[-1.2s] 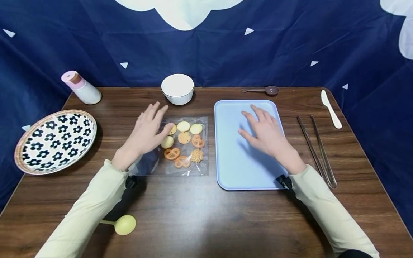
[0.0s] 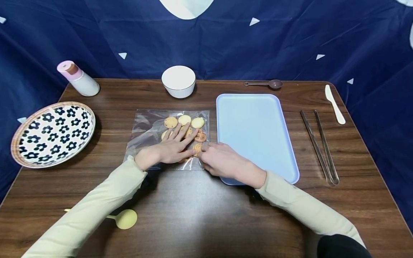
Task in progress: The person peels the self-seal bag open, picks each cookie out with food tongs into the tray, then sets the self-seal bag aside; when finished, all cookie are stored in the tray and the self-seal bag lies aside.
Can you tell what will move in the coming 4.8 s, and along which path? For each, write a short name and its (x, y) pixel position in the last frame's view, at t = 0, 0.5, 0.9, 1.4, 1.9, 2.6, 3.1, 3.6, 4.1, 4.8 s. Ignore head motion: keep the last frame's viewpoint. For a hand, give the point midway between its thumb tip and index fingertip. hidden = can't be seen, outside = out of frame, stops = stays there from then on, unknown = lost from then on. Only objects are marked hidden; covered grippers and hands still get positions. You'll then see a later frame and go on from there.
right hand: (198, 164) (203, 165) (205, 163) (211, 160) (201, 159) (212, 153) (203, 146) (208, 142) (213, 141) (206, 132)

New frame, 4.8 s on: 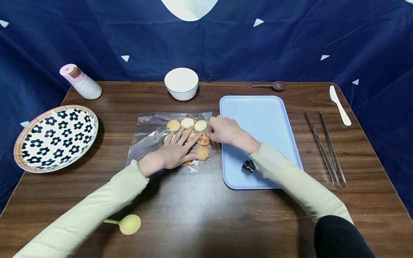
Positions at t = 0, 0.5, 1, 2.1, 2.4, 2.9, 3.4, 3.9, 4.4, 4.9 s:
right hand: (209, 134) (216, 135) (202, 130) (203, 127) (201, 124) (207, 120) (215, 120) (245, 118) (318, 140) (326, 161)

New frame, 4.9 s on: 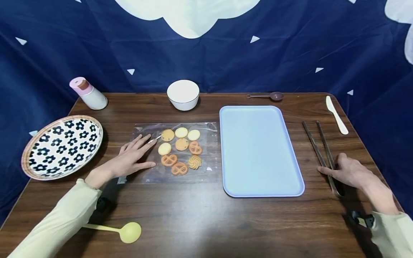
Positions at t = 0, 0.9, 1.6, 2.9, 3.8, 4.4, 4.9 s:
metal food tongs: (324, 156) (325, 140) (260, 140) (227, 148) (265, 132) (263, 133) (244, 139)
pretzel-shaped cookie: (196, 148) (196, 148) (196, 148) (196, 146) (235, 124) stops
right hand: (325, 168) (330, 151) (271, 148) (235, 153) (274, 137) (273, 140) (255, 144)

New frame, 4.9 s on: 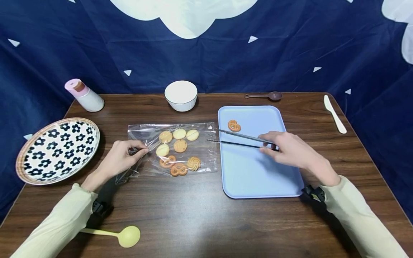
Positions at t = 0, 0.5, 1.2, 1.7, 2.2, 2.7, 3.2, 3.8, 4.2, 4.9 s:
metal food tongs: (243, 140) (226, 139) (225, 140) (259, 134) (282, 135) (275, 133) (236, 151) (228, 158) (225, 157) (238, 152)
pale round cookie: (192, 135) (192, 135) (194, 138) (224, 127) (252, 125) stops
golden swirl cookie: (194, 164) (194, 164) (194, 164) (194, 164) (194, 164) (194, 164) (194, 164) (194, 164) (194, 161) (201, 153)
right hand: (254, 144) (235, 142) (233, 142) (268, 139) (293, 142) (285, 142) (245, 152) (239, 157) (236, 156) (247, 153)

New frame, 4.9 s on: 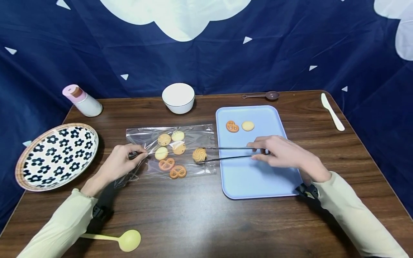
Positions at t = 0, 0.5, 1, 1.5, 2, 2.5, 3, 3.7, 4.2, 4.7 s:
metal food tongs: (236, 153) (280, 134) (299, 136) (290, 133) (233, 147) (209, 148) (206, 149) (251, 146) (271, 151) (253, 146)
golden swirl cookie: (199, 155) (245, 127) (266, 126) stops
chocolate chip cookie: (179, 148) (179, 148) (179, 148) (179, 148) (179, 148) (179, 148) (178, 150) (215, 142) (236, 144) (236, 145)
right hand: (245, 153) (290, 140) (310, 142) (299, 142) (244, 150) (221, 151) (215, 152) (260, 150) (280, 156) (264, 150)

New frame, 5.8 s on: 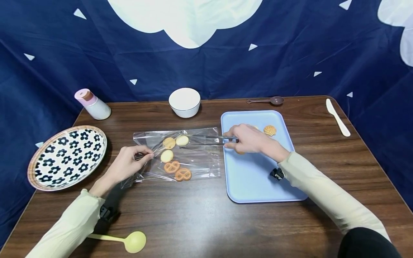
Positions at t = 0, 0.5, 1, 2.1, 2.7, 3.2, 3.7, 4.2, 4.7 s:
metal food tongs: (209, 140) (226, 146) (273, 146) (269, 148) (222, 157) (218, 159) (216, 161) (222, 160) (267, 151)
pale round cookie: (182, 140) (193, 146) (235, 140) (257, 144) stops
pretzel-shaped cookie: (183, 175) (183, 175) (183, 175) (183, 175) (183, 175) (183, 175) (184, 173) (189, 170) (229, 150)
right hand: (218, 141) (233, 149) (282, 152) (279, 155) (233, 156) (228, 157) (225, 159) (232, 158) (279, 153)

